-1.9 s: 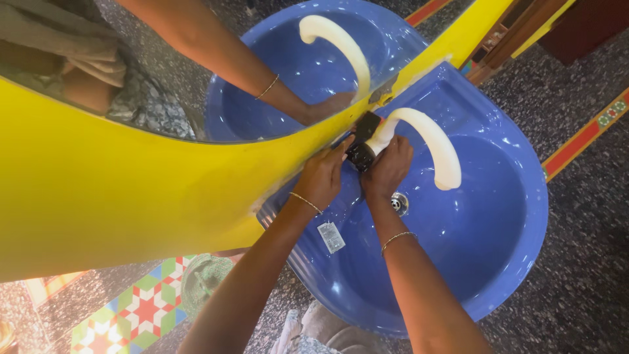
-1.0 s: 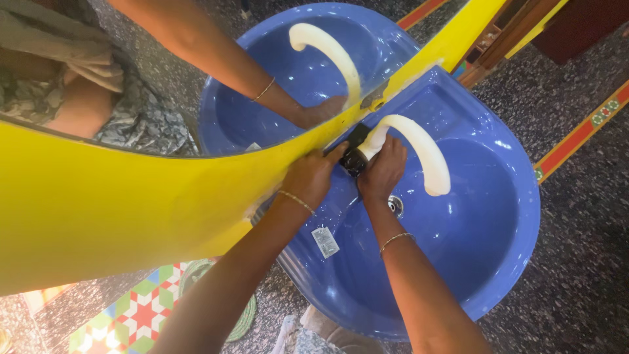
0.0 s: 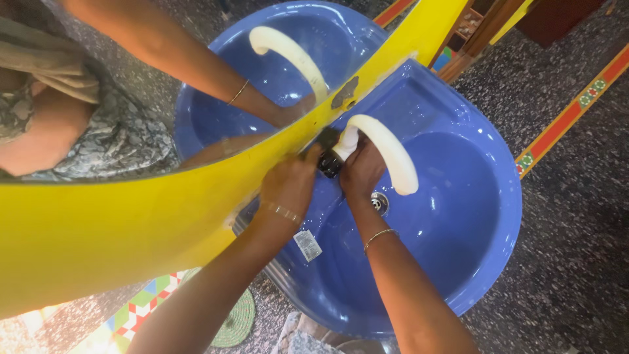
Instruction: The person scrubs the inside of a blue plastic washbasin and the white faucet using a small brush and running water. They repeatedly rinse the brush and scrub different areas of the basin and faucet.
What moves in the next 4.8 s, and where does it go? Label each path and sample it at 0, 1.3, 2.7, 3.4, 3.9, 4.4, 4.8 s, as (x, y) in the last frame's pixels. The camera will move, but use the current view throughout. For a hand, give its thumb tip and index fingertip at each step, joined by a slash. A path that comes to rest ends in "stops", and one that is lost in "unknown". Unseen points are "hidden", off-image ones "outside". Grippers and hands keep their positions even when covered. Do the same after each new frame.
black scrub brush with orange bristles: (324, 142) (344, 190) (348, 178) (341, 168) (344, 172) (343, 173) (406, 194)
left hand: (304, 166)/(314, 148) (353, 218)/(343, 198) (338, 213)/(309, 173) (328, 205)/(315, 172) (331, 207)/(310, 172) (332, 208)/(324, 177) (344, 213)/(312, 172)
right hand: (358, 138)/(359, 131) (351, 202)/(350, 193) (354, 182)/(354, 182) (341, 171)/(344, 176) (345, 174)/(343, 186) (339, 173)/(335, 179) (403, 208)/(417, 191)

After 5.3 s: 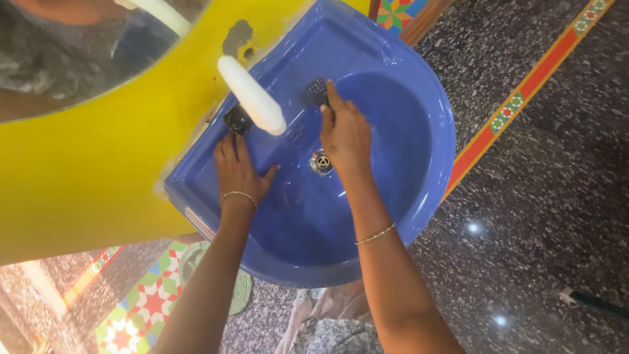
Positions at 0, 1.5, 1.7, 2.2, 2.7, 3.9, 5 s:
black scrub brush with orange bristles: (321, 100) (281, 104) (274, 97) (281, 110) (283, 116) (278, 104) (282, 118)
left hand: (277, 168)/(237, 135) (277, 162)/(247, 129) (277, 163)/(246, 130) (278, 162)/(244, 129) (278, 161)/(245, 129) (278, 162)/(245, 129) (278, 161)/(251, 129)
right hand: (328, 104)/(333, 75) (297, 115)/(285, 95) (293, 112)/(281, 88) (304, 124)/(289, 99) (300, 132)/(291, 103) (295, 122)/(288, 93) (299, 139)/(292, 105)

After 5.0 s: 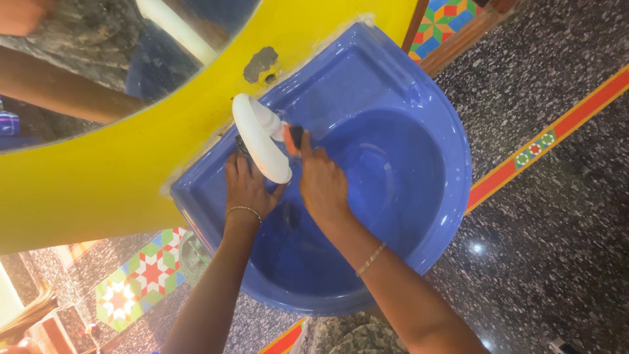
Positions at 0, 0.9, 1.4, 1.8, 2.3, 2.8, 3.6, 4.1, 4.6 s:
black scrub brush with orange bristles: (296, 141) (279, 115) (288, 131) (285, 125) (290, 124) (290, 125) (287, 120) (352, 84) (320, 99)
left hand: (287, 181)/(263, 147) (288, 183)/(268, 161) (288, 184)/(272, 164) (288, 184)/(274, 163) (288, 182)/(274, 160) (288, 183)/(273, 162) (289, 180)/(274, 157) (293, 183)/(274, 163) (294, 185)/(263, 141)
right hand: (311, 164)/(308, 129) (304, 134)/(292, 102) (305, 143)/(291, 111) (303, 141)/(292, 109) (306, 141)/(290, 107) (314, 147)/(300, 118) (305, 141)/(299, 113) (342, 86)/(344, 81) (296, 105)/(306, 98)

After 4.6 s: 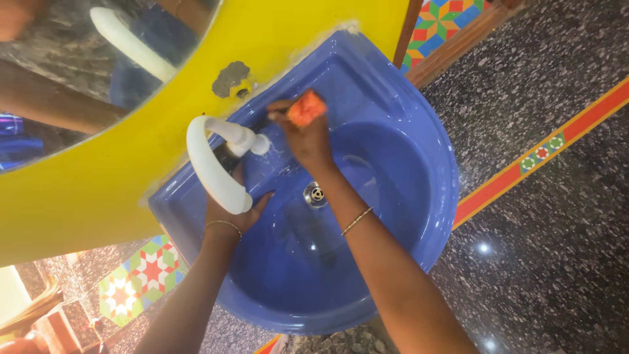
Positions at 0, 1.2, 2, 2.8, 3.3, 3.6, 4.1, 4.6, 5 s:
black scrub brush with orange bristles: (295, 111) (301, 131) (298, 146) (306, 163) (308, 161) (313, 155) (299, 145) (310, 129) (290, 138)
left hand: (272, 198)/(238, 153) (268, 194)/(253, 167) (275, 197)/(251, 168) (276, 207)/(239, 173) (276, 201)/(243, 170) (278, 201)/(241, 169) (277, 196)/(241, 158) (274, 197)/(243, 162) (274, 192)/(247, 167)
right hand: (270, 117)/(280, 111) (281, 123)/(274, 122) (281, 131)/(270, 131) (290, 146)/(281, 144) (286, 148)/(283, 145) (290, 138)/(287, 137) (279, 128)/(274, 129) (286, 124)/(276, 122) (271, 127)/(264, 130)

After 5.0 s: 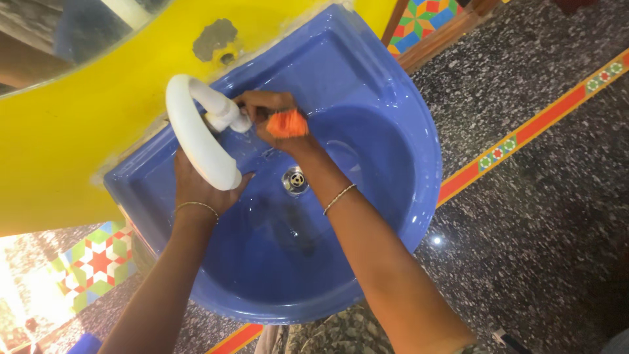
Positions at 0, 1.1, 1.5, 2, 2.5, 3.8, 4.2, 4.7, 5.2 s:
black scrub brush with orange bristles: (275, 119) (300, 116) (302, 112) (295, 174) (213, 222) (192, 124) (197, 119) (197, 129) (196, 135)
left hand: (253, 177)/(225, 148) (253, 179)/(220, 134) (251, 182)/(231, 147) (237, 175)/(216, 149) (217, 244)/(220, 199) (195, 128)/(196, 127) (189, 130)/(197, 129) (190, 131)/(196, 132) (186, 142)/(196, 140)
right hand: (255, 106)/(247, 108) (273, 96)/(273, 98) (274, 103)/(272, 111) (272, 155)/(277, 149) (220, 204)/(213, 187) (376, 225)/(432, 221) (380, 222)/(435, 221) (385, 216)/(437, 216) (387, 211)/(438, 208)

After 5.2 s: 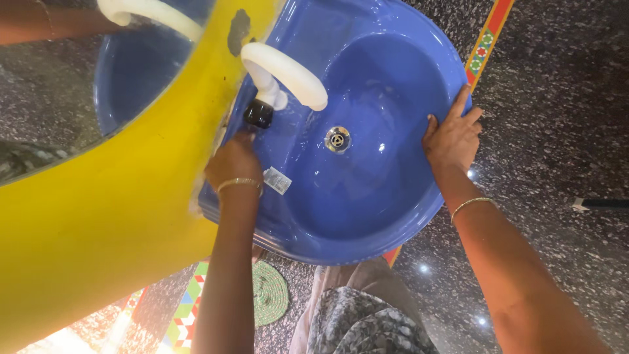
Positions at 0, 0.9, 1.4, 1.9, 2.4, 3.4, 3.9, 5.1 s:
black scrub brush with orange bristles: (250, 132) (245, 146) (243, 156) (242, 158) (240, 151) (244, 138) (243, 139) (238, 140)
left hand: (246, 139)/(250, 138) (247, 145)/(242, 145) (242, 159)/(238, 161) (241, 165)/(236, 169) (239, 151)/(233, 158) (244, 140)/(237, 154) (246, 140)/(240, 153) (239, 139)/(228, 157)
right hand: (432, 119)/(474, 87) (428, 115)/(469, 80) (427, 114)/(467, 80) (426, 113)/(466, 80) (425, 112)/(465, 79) (424, 110)/(463, 76) stops

